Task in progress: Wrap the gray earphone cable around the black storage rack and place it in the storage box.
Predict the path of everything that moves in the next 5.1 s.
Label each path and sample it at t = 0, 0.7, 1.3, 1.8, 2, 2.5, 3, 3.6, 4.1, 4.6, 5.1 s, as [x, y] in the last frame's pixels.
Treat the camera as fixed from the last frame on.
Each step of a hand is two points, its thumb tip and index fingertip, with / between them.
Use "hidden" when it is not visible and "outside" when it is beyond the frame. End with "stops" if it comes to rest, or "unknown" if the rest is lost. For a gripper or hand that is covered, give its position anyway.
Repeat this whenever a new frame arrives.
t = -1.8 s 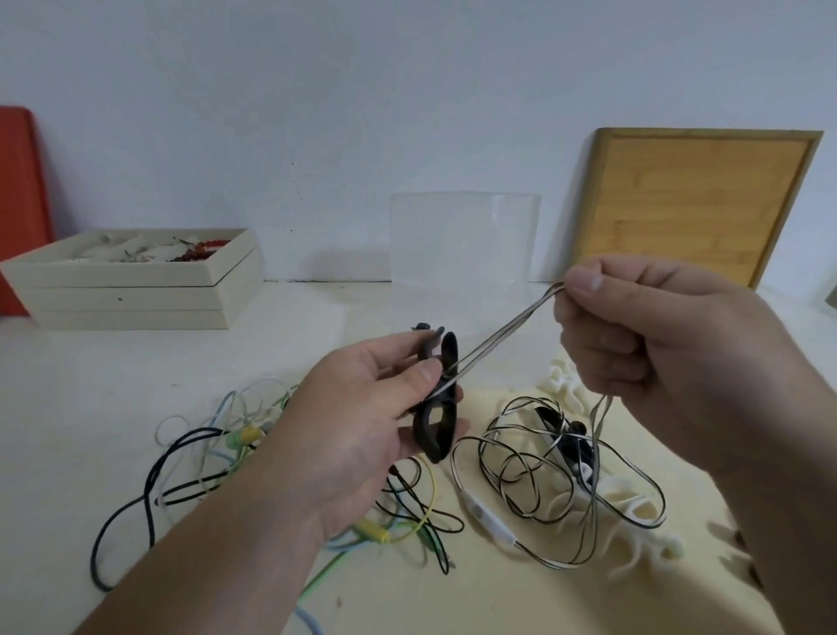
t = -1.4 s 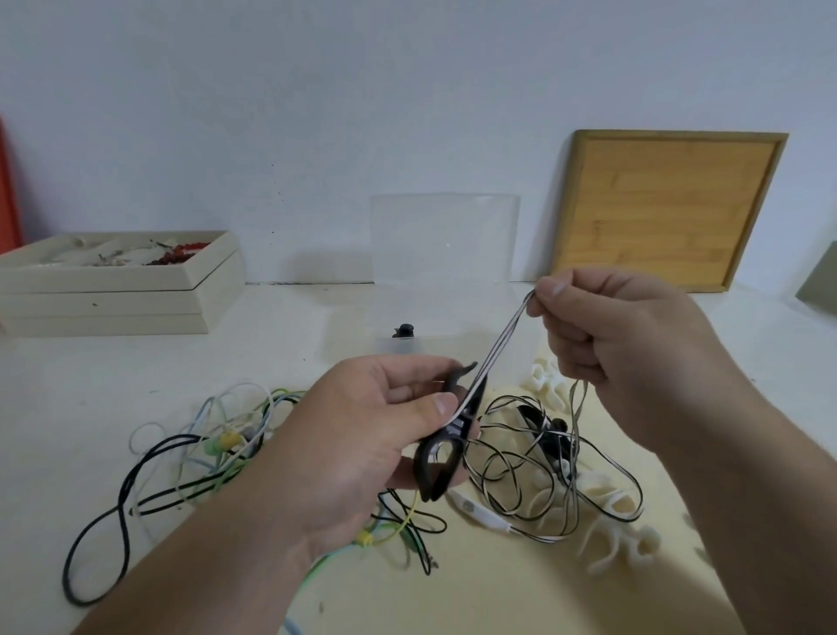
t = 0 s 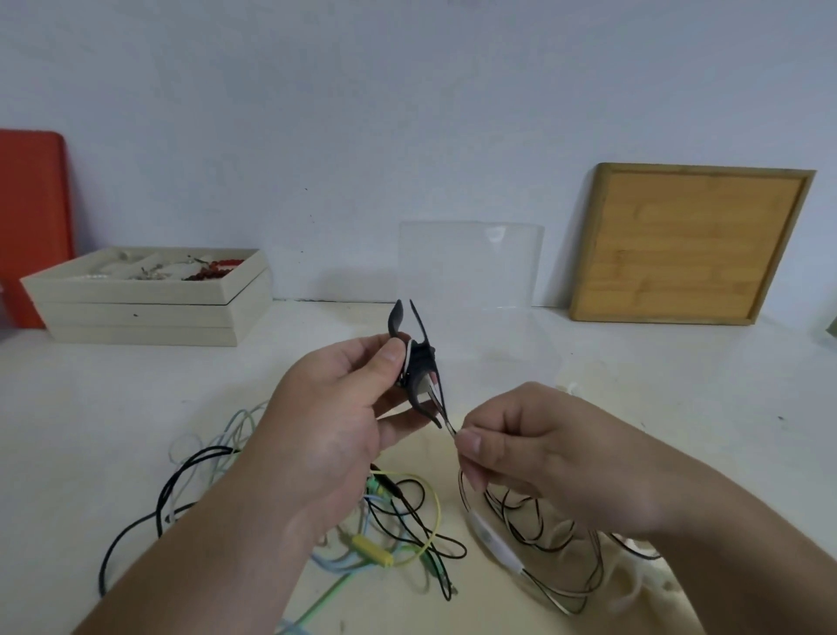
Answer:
black cable storage rack: [417, 364] [419, 367] [417, 369] [446, 393] [471, 418] [487, 442] [477, 391] [420, 367] [472, 413] [486, 441] [491, 412]
gray earphone cable: [494, 524] [486, 525] [483, 529] [517, 502] [532, 479] [538, 482] [518, 510] [484, 508] [531, 473] [531, 471] [512, 485]
left hand: [397, 349]/[421, 353] [396, 345]/[421, 355] [389, 338]/[417, 356] [437, 362]/[450, 360] [467, 386]/[479, 379] [483, 409]/[495, 402] [472, 374]/[484, 363] [398, 337]/[418, 344] [469, 386]/[479, 377] [486, 408]/[495, 395] [490, 392]/[500, 377]
right hand: [450, 432]/[484, 496] [442, 442]/[481, 504] [427, 453]/[470, 512] [485, 395]/[486, 445] [531, 359]/[530, 392] [509, 339]/[530, 378] [455, 399]/[469, 452] [441, 425]/[447, 485] [499, 353]/[519, 369] [508, 340]/[522, 369] [478, 381]/[489, 429]

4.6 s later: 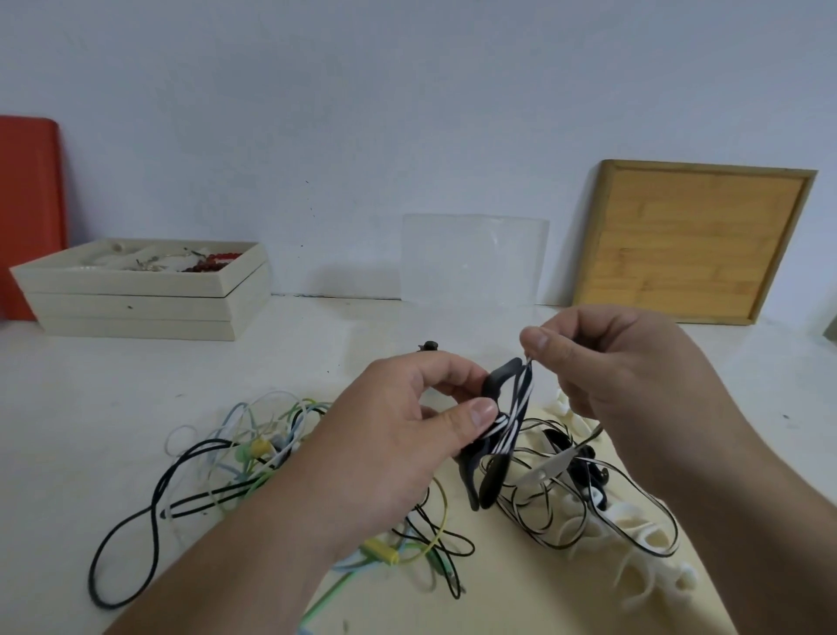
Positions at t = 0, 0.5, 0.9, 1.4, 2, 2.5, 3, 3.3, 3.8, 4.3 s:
black cable storage rack: [496, 435] [503, 403] [427, 348] [392, 331] [486, 431] [498, 387] [427, 353] [424, 349] [475, 391] [513, 428]
gray earphone cable: [543, 465] [523, 479] [498, 488] [508, 443] [538, 461] [526, 471] [478, 410] [465, 399] [530, 436] [535, 428]
left hand: [496, 401]/[505, 387] [503, 382]/[513, 367] [399, 322]/[425, 330] [380, 305]/[389, 300] [486, 396]/[497, 390] [480, 374]/[503, 356] [400, 329]/[423, 337] [403, 326]/[414, 325] [472, 376]/[492, 364] [512, 401]/[524, 387]
right hand: [519, 330]/[533, 361] [486, 374]/[497, 424] [448, 426]/[443, 461] [486, 422]/[477, 426] [522, 325]/[529, 359] [485, 375]/[496, 423] [459, 419]/[456, 440] [460, 409]/[471, 464] [518, 346]/[528, 360] [527, 339]/[527, 350]

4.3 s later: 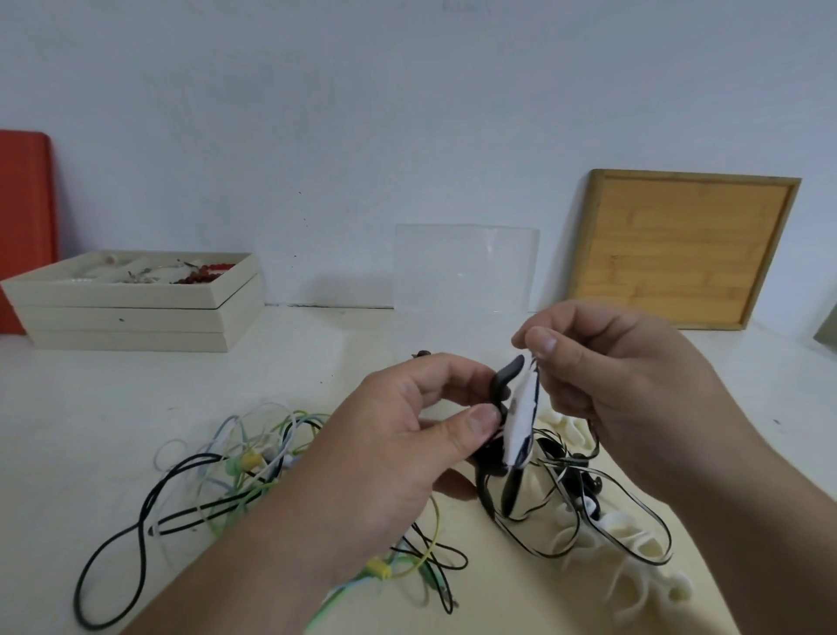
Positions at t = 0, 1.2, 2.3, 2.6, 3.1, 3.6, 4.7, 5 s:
black cable storage rack: [504, 439] [407, 362] [447, 417] [474, 443] [497, 446] [402, 352] [425, 346] [313, 308]
gray earphone cable: [526, 439] [456, 411] [488, 455] [508, 433] [512, 433] [408, 344] [426, 335] [400, 345]
left hand: [502, 412]/[515, 397] [383, 346]/[413, 347] [433, 386]/[453, 390] [462, 416]/[484, 410] [496, 417]/[508, 407] [385, 338]/[407, 331] [403, 335]/[430, 312] [285, 299]/[305, 287]
right hand: [516, 349]/[517, 360] [466, 423]/[498, 481] [548, 466]/[538, 462] [572, 383]/[550, 382] [499, 359]/[520, 396] [451, 430]/[451, 482] [465, 391]/[463, 455] [498, 400]/[508, 415]

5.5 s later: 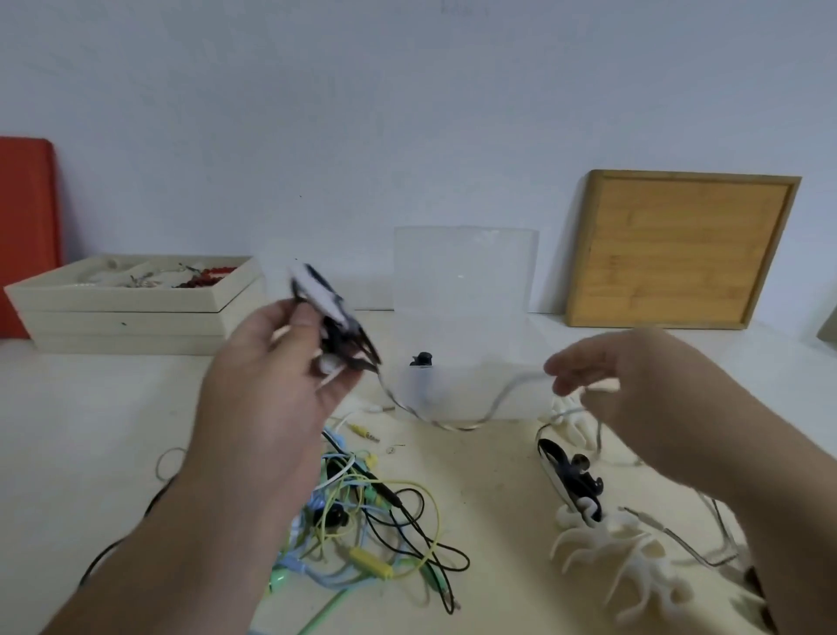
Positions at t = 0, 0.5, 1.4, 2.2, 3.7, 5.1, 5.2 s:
black cable storage rack: [335, 325] [411, 359] [476, 424] [437, 372] [486, 423] [458, 404] [465, 413]
gray earphone cable: [399, 399] [416, 349] [500, 414] [440, 353] [503, 410] [479, 400] [486, 409]
left hand: [306, 311]/[325, 299] [392, 338]/[408, 331] [484, 403]/[492, 387] [426, 357]/[447, 347] [482, 401]/[499, 388] [462, 391]/[471, 382] [471, 397]/[480, 390]
right hand: [581, 390]/[535, 371] [445, 413]/[445, 462] [511, 337]/[520, 376] [450, 424]/[460, 483] [515, 346]/[523, 379] [479, 407]/[500, 427] [491, 392]/[509, 404]

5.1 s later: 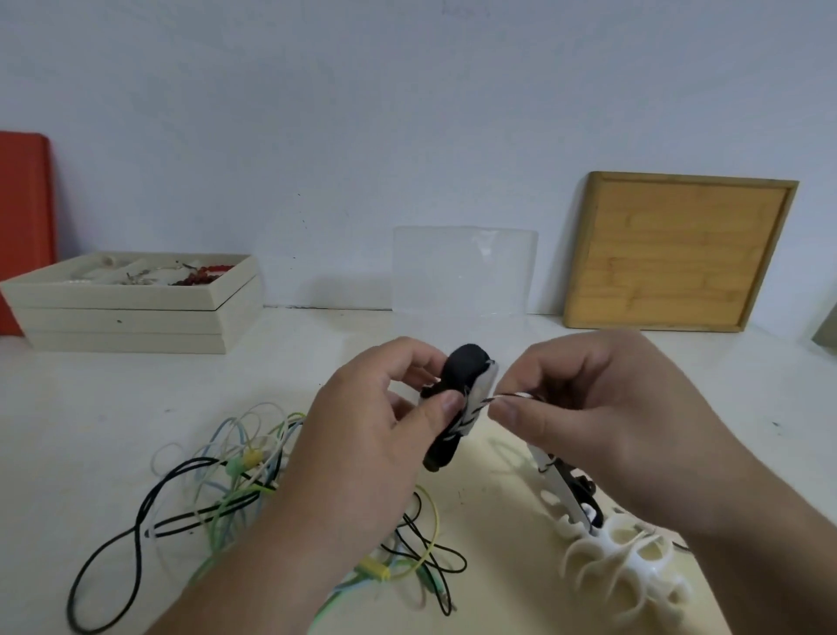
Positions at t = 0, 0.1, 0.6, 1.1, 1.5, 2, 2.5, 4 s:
black cable storage rack: [456, 405] [464, 413] [477, 440] [519, 440] [409, 340] [300, 311] [400, 340] [504, 440]
gray earphone cable: [477, 401] [484, 409] [503, 429] [537, 441] [410, 330] [371, 324] [402, 340] [521, 432]
left hand: [461, 391]/[470, 382] [470, 398]/[479, 391] [483, 422]/[489, 412] [520, 426]/[529, 402] [390, 335]/[408, 318] [264, 299]/[285, 288] [370, 323]/[392, 318] [512, 426]/[510, 405]
right hand: [478, 407]/[499, 428] [490, 392]/[508, 405] [506, 357]/[521, 362] [505, 375]/[507, 387] [455, 408]/[461, 462] [629, 287]/[609, 305] [477, 419]/[453, 358] [497, 345]/[520, 388]

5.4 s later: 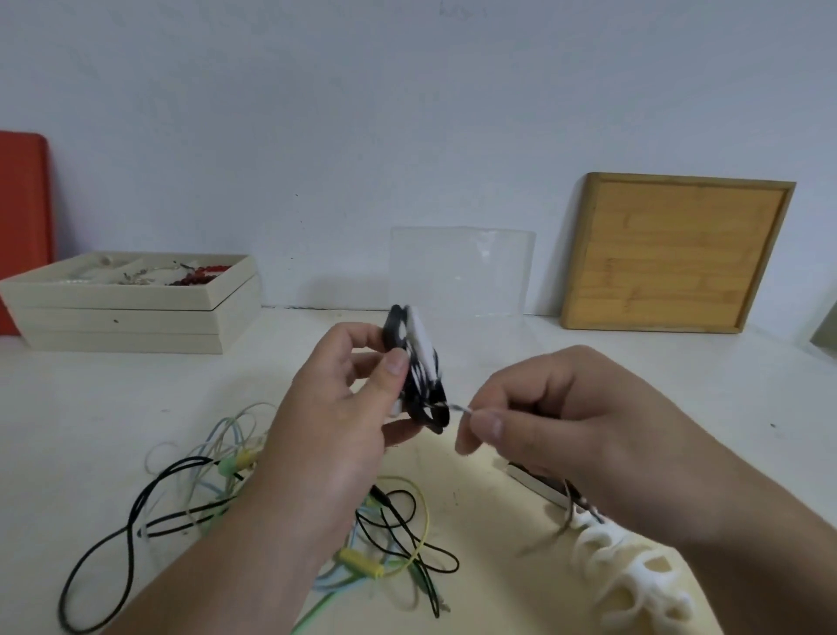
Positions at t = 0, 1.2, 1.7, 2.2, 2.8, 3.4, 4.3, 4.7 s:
black cable storage rack: [416, 369] [418, 344] [399, 359] [456, 388] [459, 399] [466, 435] [468, 370] [468, 395]
gray earphone cable: [424, 361] [420, 333] [396, 351] [455, 416] [482, 413] [476, 419] [460, 373] [482, 389]
left hand: [398, 347]/[412, 349] [402, 338]/[416, 333] [374, 347]/[396, 344] [454, 388]/[460, 384] [478, 431]/[470, 365] [484, 445]/[498, 391] [480, 401]/[476, 342] [452, 386]/[471, 359]
right hand: [473, 422]/[466, 457] [450, 428]/[434, 468] [467, 424]/[464, 470] [453, 397]/[460, 430] [491, 380]/[490, 382] [457, 407]/[451, 390] [477, 381]/[462, 325] [469, 393]/[449, 326]

